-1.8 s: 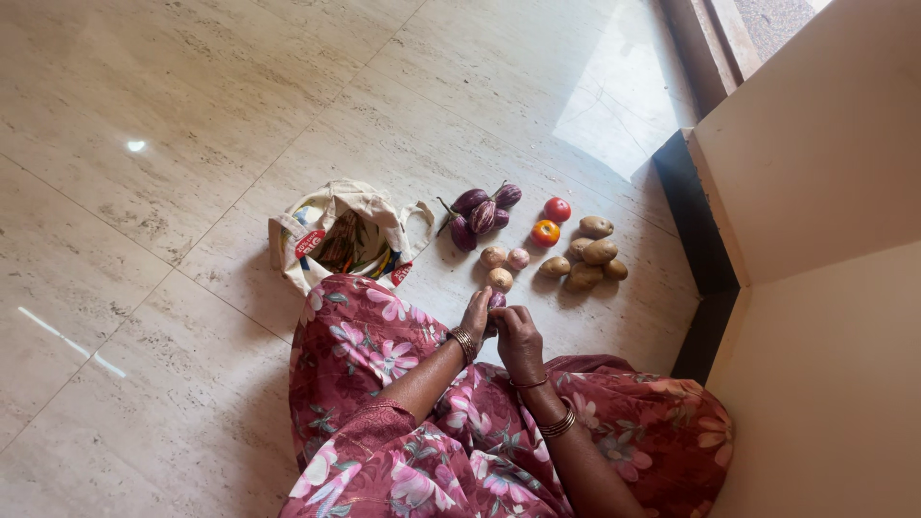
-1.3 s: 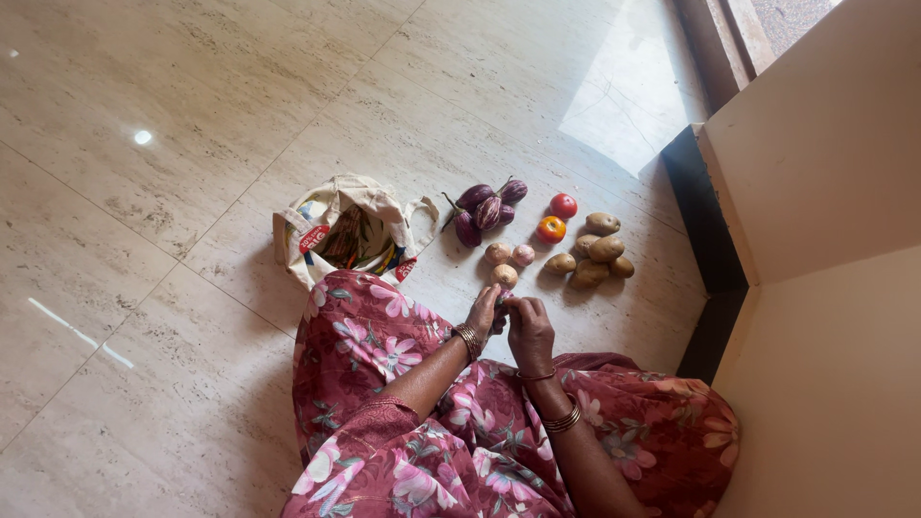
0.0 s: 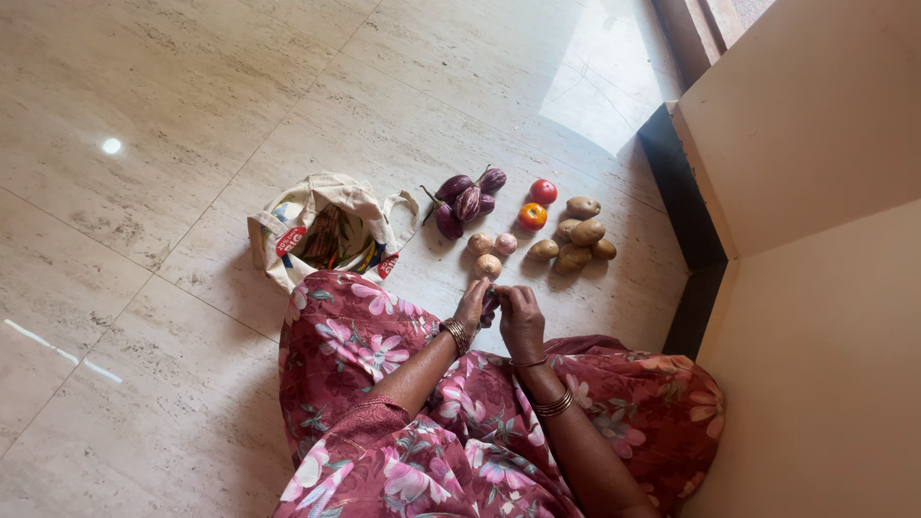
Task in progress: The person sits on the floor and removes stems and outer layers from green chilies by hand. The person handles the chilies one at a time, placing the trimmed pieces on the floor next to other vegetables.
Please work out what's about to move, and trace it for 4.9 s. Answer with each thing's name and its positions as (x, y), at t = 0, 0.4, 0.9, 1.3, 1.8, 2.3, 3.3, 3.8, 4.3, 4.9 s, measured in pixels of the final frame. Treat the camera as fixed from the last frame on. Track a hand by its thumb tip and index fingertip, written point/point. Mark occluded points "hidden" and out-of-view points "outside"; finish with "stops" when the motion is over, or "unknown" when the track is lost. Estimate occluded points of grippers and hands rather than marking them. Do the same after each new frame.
small purple eggplant: (489, 302) (490, 304) (496, 290) (502, 284) (465, 246) (435, 222) (447, 242) stops
cream cloth shopping bag: (327, 233) (327, 233) (327, 233) (327, 233) (327, 233) (327, 233) (357, 227) (359, 238) stops
green stem trimmings: hidden hidden hidden (502, 276) (506, 275) (505, 277) (507, 287) (510, 301) (506, 300) (502, 303)
left hand: (484, 278)/(492, 287) (486, 280)/(493, 288) (485, 266)/(497, 273) (485, 261)/(503, 270) (471, 240)/(466, 240) (450, 227)/(426, 208) (354, 210)/(352, 213) (351, 218)/(348, 221) (354, 222)/(354, 225) (505, 310)/(506, 291)
right hand: (500, 296)/(499, 289) (503, 295)/(502, 287) (507, 287)/(505, 280) (510, 280)/(510, 273) (514, 279)/(513, 271) (511, 282)/(511, 273) (513, 293)/(512, 285) (516, 305)/(514, 298) (513, 304)/(512, 297) (509, 304)/(506, 296)

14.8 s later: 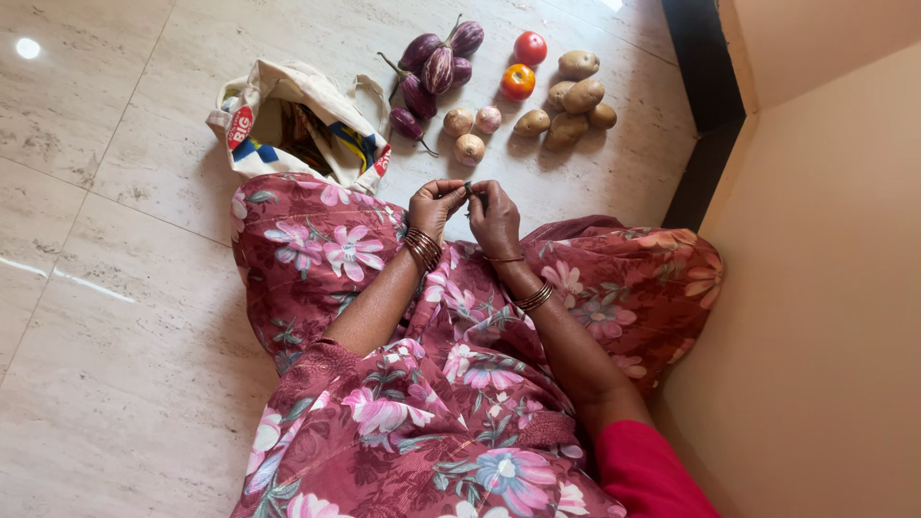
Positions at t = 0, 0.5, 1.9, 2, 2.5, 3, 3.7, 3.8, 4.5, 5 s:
green stem trimmings: (478, 193) (478, 186) (476, 186) (464, 182) (460, 203) hidden hidden hidden hidden hidden
orange-red and green chilies: hidden hidden (375, 154) (420, 169) (457, 202) stops
left hand: (462, 189)/(460, 183) (463, 185)/(462, 180) (365, 158)/(367, 155) (415, 174)/(414, 170) (461, 211)/(460, 205) stops
right hand: (475, 194)/(478, 189) (481, 189)/(485, 185) (482, 189)/(483, 181) (470, 189)/(470, 180) (467, 207)/(466, 202) stops

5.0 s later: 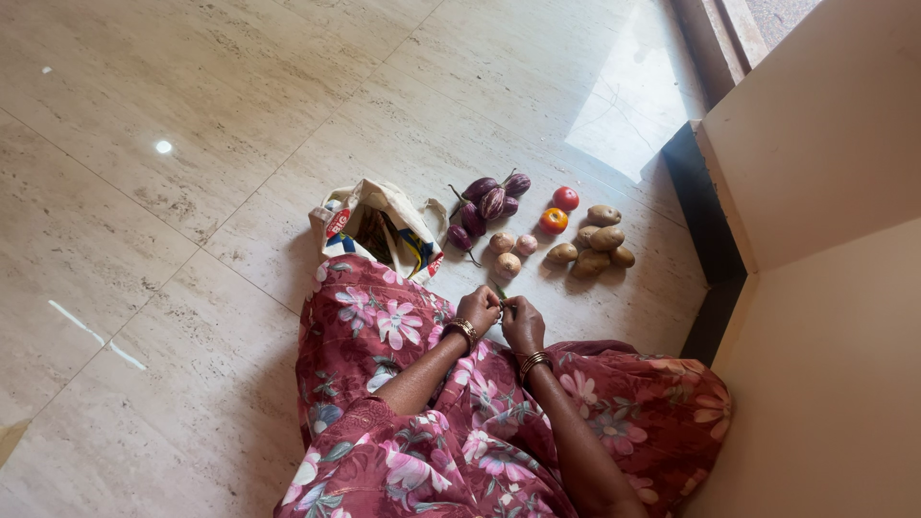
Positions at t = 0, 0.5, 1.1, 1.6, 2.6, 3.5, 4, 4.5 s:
left hand: (498, 307)/(495, 303) (495, 305)/(492, 302) (495, 306)/(491, 302) (496, 300)/(494, 294) (489, 288)/(488, 282) stops

